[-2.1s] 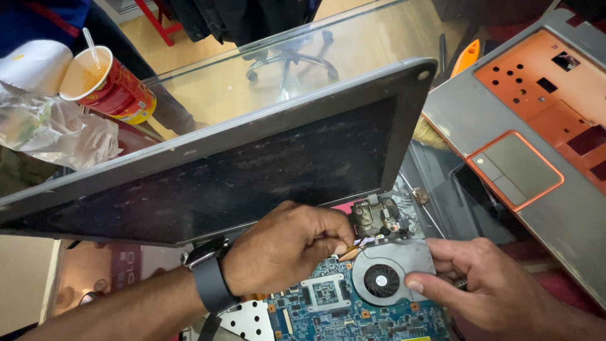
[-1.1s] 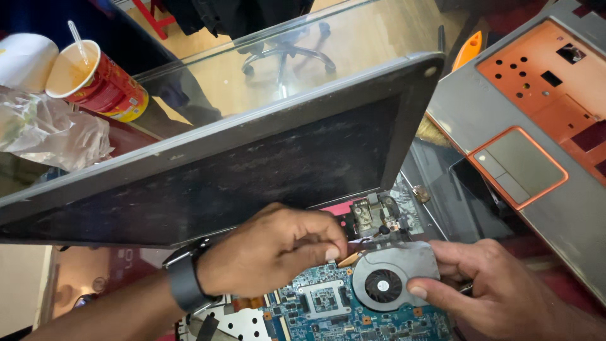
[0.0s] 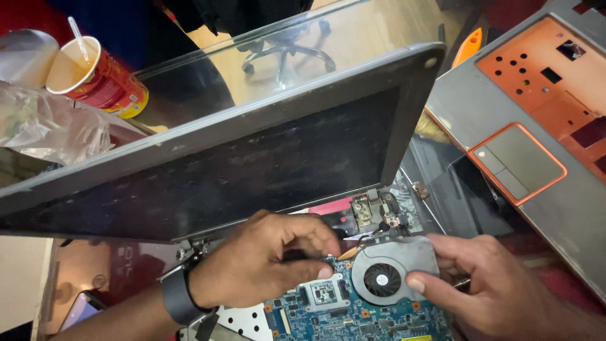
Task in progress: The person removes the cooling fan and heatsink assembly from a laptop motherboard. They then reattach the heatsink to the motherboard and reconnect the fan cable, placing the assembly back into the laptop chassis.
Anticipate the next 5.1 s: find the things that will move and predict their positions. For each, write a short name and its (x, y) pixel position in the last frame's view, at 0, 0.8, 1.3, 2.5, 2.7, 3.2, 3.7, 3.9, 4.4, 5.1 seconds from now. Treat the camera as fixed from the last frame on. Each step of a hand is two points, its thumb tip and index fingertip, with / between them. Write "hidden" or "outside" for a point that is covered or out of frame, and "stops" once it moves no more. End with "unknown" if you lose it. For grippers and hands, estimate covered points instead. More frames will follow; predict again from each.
blue laptop motherboard with cooling fan: (360, 318) (350, 329) (345, 327) (346, 329) (345, 330) outside (303, 340) (299, 330) (327, 314) (303, 218)
left hand: (337, 279)/(340, 265) (329, 268)/(331, 259) (313, 264)/(315, 240) (313, 260)/(303, 262) (314, 259)/(303, 262) (295, 265)/(285, 280) (280, 264)/(295, 279) (280, 256)/(266, 273) (309, 251)/(309, 280) outside/(241, 320)
right hand: (411, 285)/(397, 281) (361, 239)/(345, 229) (324, 248)/(339, 260) (323, 238)/(344, 250) (321, 236)/(344, 249) (315, 230)/(334, 255) (344, 238)/(312, 240) (386, 234)/(334, 221) outside/(382, 279) (408, 220)/(421, 238)

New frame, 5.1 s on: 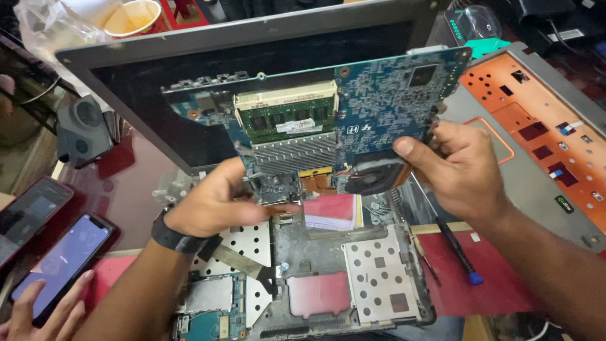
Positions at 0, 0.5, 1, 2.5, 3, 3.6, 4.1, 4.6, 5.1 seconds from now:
blue laptop motherboard with cooling fan: (327, 123) (314, 125) (294, 136) (329, 111) (341, 127) (333, 116) (332, 112) (312, 124) (302, 152)
thin cable with white plug: hidden hidden (403, 174) (348, 181) (346, 188) (348, 181) (348, 191) (323, 196) (339, 208)
left hand: (254, 208)/(264, 199) (277, 198)/(299, 172) (264, 192)/(239, 196) (308, 161)/(251, 174) (315, 176)/(326, 173) (311, 162)/(315, 159) (312, 160)/(317, 156) (294, 175)/(305, 159) (295, 208)/(302, 189)
right hand: (400, 145)/(406, 164) (392, 146)/(417, 172) (424, 151)/(405, 157) (353, 191)/(355, 193) (346, 193)/(345, 195) (354, 189)/(352, 195) (350, 200)/(353, 195) (344, 203)/(331, 197) (354, 216)/(347, 210)

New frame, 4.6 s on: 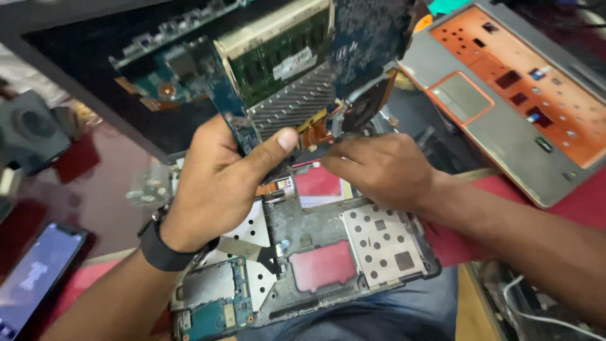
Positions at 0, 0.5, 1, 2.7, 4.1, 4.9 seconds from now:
blue laptop motherboard with cooling fan: (303, 76) (292, 114) (304, 99) (278, 4) (296, 70) (282, 86)
thin cable with white plug: (317, 165) (336, 174) (341, 161) hidden (330, 154) (315, 159)
grey laptop with hinged screen: (161, 62) (161, 62) (161, 62) (258, 65) (199, 130) (199, 130)
left hand: (291, 135)/(298, 119) (293, 175)/(296, 156) (308, 153)/(313, 142) outside (286, 120)/(287, 128) (281, 130)/(287, 114)
right hand: (339, 169)/(325, 164) (352, 179)/(344, 175) (357, 167)/(350, 166) (343, 187)/(339, 187) (344, 160)/(337, 156) (336, 166)/(358, 161)

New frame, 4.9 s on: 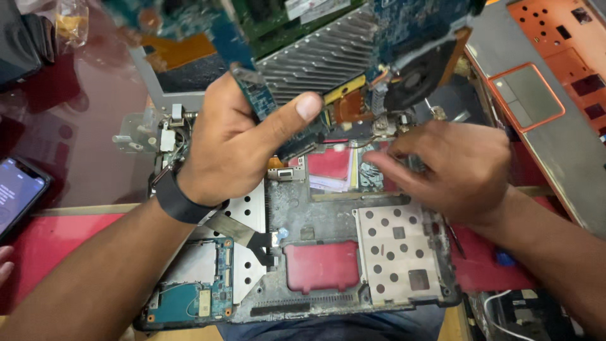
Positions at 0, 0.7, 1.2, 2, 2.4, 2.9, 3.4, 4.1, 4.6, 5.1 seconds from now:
blue laptop motherboard with cooling fan: (327, 40) (327, 71) (332, 80) (333, 86) (333, 88) (344, 89) (338, 91) (336, 90) (348, 97) (345, 76)
thin cable with white plug: (341, 148) (354, 149) (352, 148) (354, 152) (355, 151) (353, 155) (349, 158) (348, 159) (358, 166) (357, 158)
left hand: (313, 105)/(322, 83) (302, 101)/(304, 89) (303, 100)/(308, 86) (312, 107)/(316, 96) (313, 108)/(318, 95) (322, 118)/(328, 101) (317, 112)/(324, 95) (318, 113)/(325, 91) (326, 127)/(336, 109) (312, 111)/(327, 86)
right hand: (365, 162)/(395, 161) (376, 146)/(368, 150) (374, 144)/(367, 145) (376, 149)/(373, 155) (380, 145)/(375, 154) (366, 151)/(370, 158) (361, 167)/(361, 164) (366, 164)/(358, 164) (362, 157)/(369, 161) (453, 84)/(495, 66)

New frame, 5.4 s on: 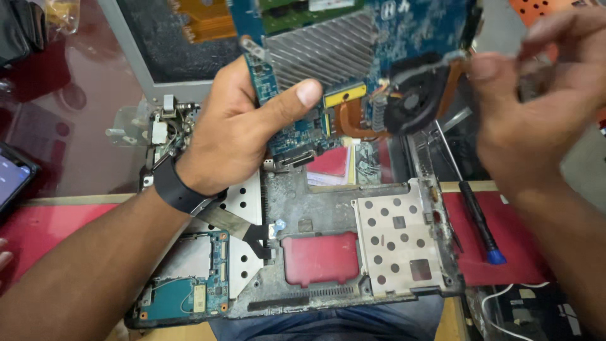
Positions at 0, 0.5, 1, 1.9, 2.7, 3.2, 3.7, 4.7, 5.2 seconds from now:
blue laptop motherboard with cooling fan: (346, 47) outside outside (312, 4) (381, 49) (383, 46) (386, 44) (385, 21) (388, 27)
thin cable with white plug: (354, 143) (352, 135) (386, 93) (366, 125) (369, 127) (372, 119) (371, 131) (380, 131) (379, 132)
left hand: (313, 93)/(324, 69) (287, 59)/(290, 56) (277, 58)/(286, 40) (294, 80)/(305, 69) (371, 57)/(317, 69) unknown
right hand: (481, 57)/(516, 51) (380, 161)/(354, 158) (389, 114)/(389, 116) (377, 133)/(373, 137) (378, 139)/(375, 142) (384, 135)/(384, 130) (381, 137)/(383, 139) (390, 135)/(392, 143) (390, 140)/(389, 143)

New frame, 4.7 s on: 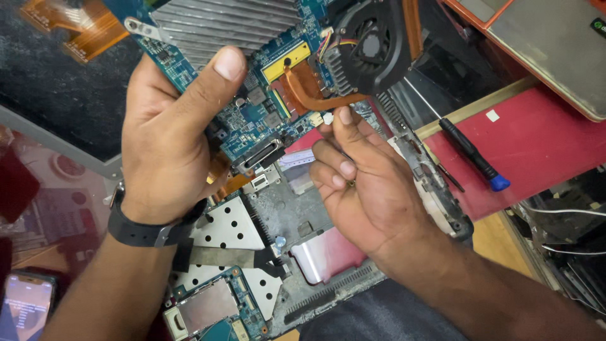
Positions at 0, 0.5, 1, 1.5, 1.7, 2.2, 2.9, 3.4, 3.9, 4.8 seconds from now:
blue laptop motherboard with cooling fan: (260, 33) (267, 38) (292, 27) (252, 40) (244, 43) (239, 30) (356, 169) (332, 189) (323, 206) (336, 190)
thin cable with white plug: (328, 118) (327, 122) (345, 114) (337, 117) (331, 121) (321, 118) hidden hidden hidden hidden
left hand: (231, 61)/(235, 39) (241, 70)/(242, 52) (276, 53)/(267, 47) (286, 90)/(276, 70) (288, 101)/(279, 90) (264, 78)/(257, 61) (271, 202)/(348, 134) (211, 199)/(317, 148) (208, 214)/(311, 149) (268, 194)/(313, 141)
right hand: (339, 120)/(343, 128) (340, 128)/(340, 131) (364, 113)/(362, 124) (350, 122)/(350, 125) (343, 122)/(346, 128) (327, 147)/(328, 129) (547, 65)/(507, 130) (442, 154)/(419, 141) (422, 182)/(398, 162) (467, 191)/(447, 168)

